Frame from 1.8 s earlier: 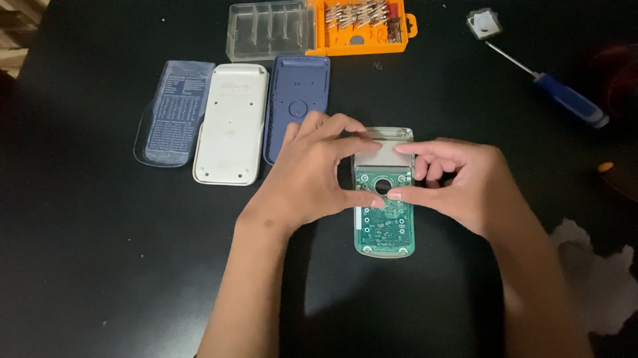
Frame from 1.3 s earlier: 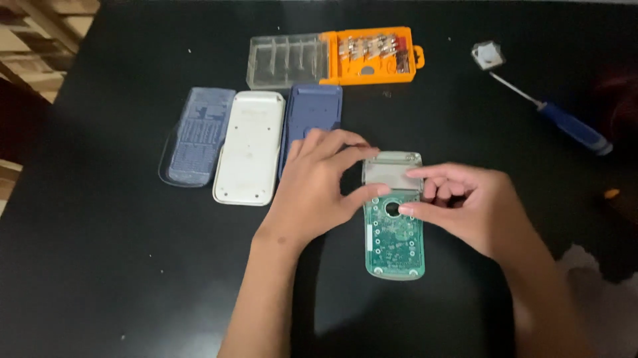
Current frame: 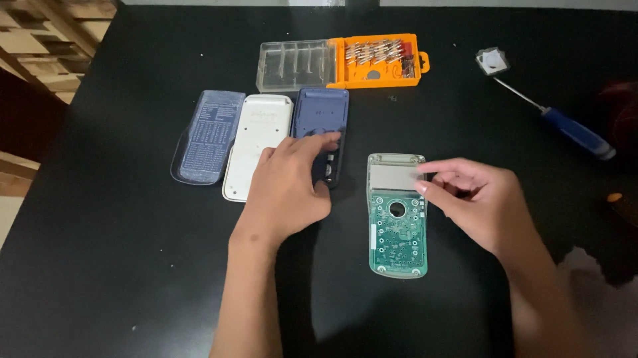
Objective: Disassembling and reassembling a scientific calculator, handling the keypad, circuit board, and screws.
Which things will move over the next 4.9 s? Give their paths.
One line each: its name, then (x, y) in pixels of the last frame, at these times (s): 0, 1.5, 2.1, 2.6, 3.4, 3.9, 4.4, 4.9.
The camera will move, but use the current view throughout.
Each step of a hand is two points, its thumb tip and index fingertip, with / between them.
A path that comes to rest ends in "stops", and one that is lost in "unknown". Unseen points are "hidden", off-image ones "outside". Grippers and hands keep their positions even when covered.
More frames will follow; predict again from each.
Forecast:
blue calculator back cover: (319, 129) (319, 129) (319, 129) (319, 129) (319, 129) (325, 121) (418, 151) (400, 197)
small black plastic strip: (330, 165) (407, 156) (406, 157) (407, 158) (400, 158) (400, 158) hidden hidden
left hand: (315, 188)/(337, 136) (377, 165)/(404, 154) (385, 153)/(390, 144) (387, 152)/(391, 159) (359, 149)/(354, 123) (336, 142)/(333, 107) (367, 145)/(365, 106) (401, 158)/(378, 128)
right hand: (420, 194)/(415, 171) (422, 172)/(425, 151) (428, 170)/(430, 148) (427, 170)/(431, 147) (427, 167)/(431, 146) (430, 165)/(431, 147) (459, 147)/(459, 121) (415, 183)/(430, 133)

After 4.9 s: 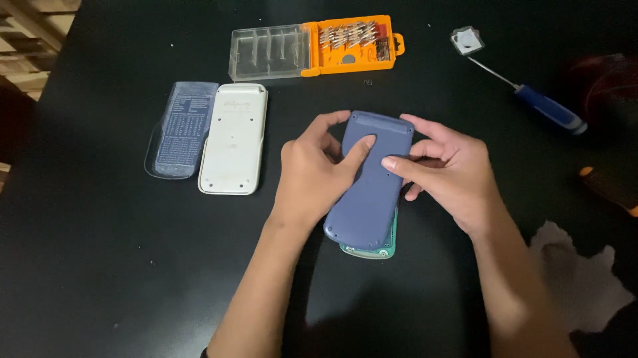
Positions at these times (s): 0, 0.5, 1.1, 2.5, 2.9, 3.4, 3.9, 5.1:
calculator body with green circuit board: (373, 249) hidden hidden hidden hidden hidden outside hidden
blue calculator back cover: (369, 180) (377, 193) (374, 196) (436, 353) (434, 353) outside outside (455, 306)
left hand: (371, 141)/(350, 113) (377, 150)/(354, 120) (375, 152)/(349, 128) outside/(359, 306) (359, 338)/(332, 277) (349, 338)/(343, 302) outside (384, 307)/(374, 241)
right hand: (388, 166)/(403, 115) (395, 153)/(401, 120) (391, 157)/(400, 124) (456, 289)/(479, 244) (461, 298)/(491, 265) (468, 350)/(523, 315) outside (491, 279)/(522, 225)

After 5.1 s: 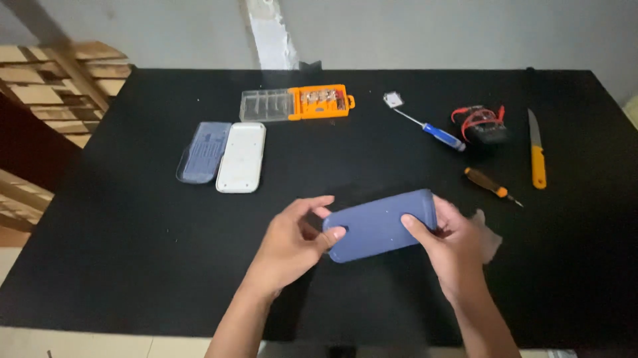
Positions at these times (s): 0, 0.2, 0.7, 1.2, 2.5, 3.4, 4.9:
blue calculator back cover: (380, 226) (371, 201) (359, 171) (353, 159) (333, 162) stops
left hand: (341, 231)/(335, 201) (352, 202)/(348, 186) (358, 154)/(360, 153) (360, 165)/(335, 145) (336, 156)/(321, 136) (329, 124)/(332, 122) (347, 132)/(356, 132)
right hand: (406, 221)/(426, 195) (384, 189)/(397, 165) (365, 157)/(369, 133) (360, 148)/(368, 132) (346, 154)/(359, 134) (371, 133)/(376, 135) (370, 131)/(374, 135)

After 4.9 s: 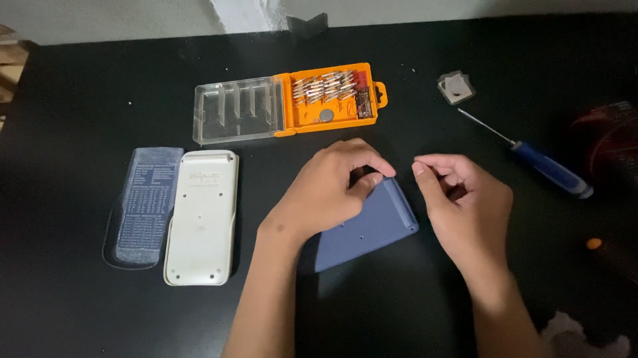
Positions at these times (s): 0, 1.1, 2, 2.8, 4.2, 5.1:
blue-handled screwdriver: (528, 154) (528, 154) (528, 154) (512, 162) (430, 168) (429, 170)
left hand: (378, 174)/(395, 174) (389, 170)/(396, 166) (386, 171)/(395, 165) (389, 208)/(375, 177) (383, 201)/(383, 175) (384, 200)/(387, 177)
right hand: (418, 164)/(422, 164) (421, 166)/(421, 163) (419, 167)/(422, 164) (503, 166)/(522, 141) (391, 195)/(410, 156) (391, 198)/(409, 156)

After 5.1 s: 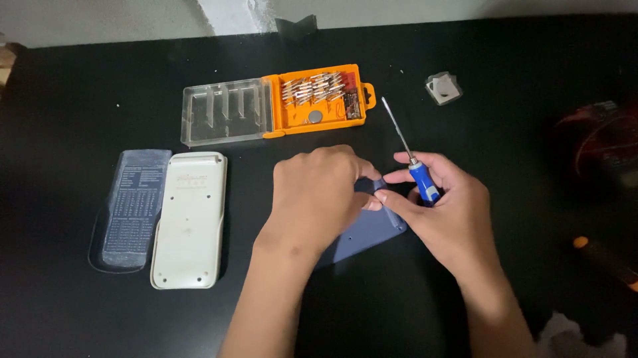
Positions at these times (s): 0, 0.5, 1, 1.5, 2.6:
blue-handled screwdriver: (418, 170) (421, 170) (507, 132) (505, 124) (451, 126)
right hand: (380, 199)/(398, 157) (382, 198)/(400, 155) (491, 161)/(514, 97) (500, 91)/(546, 52) (494, 95)/(477, 81)

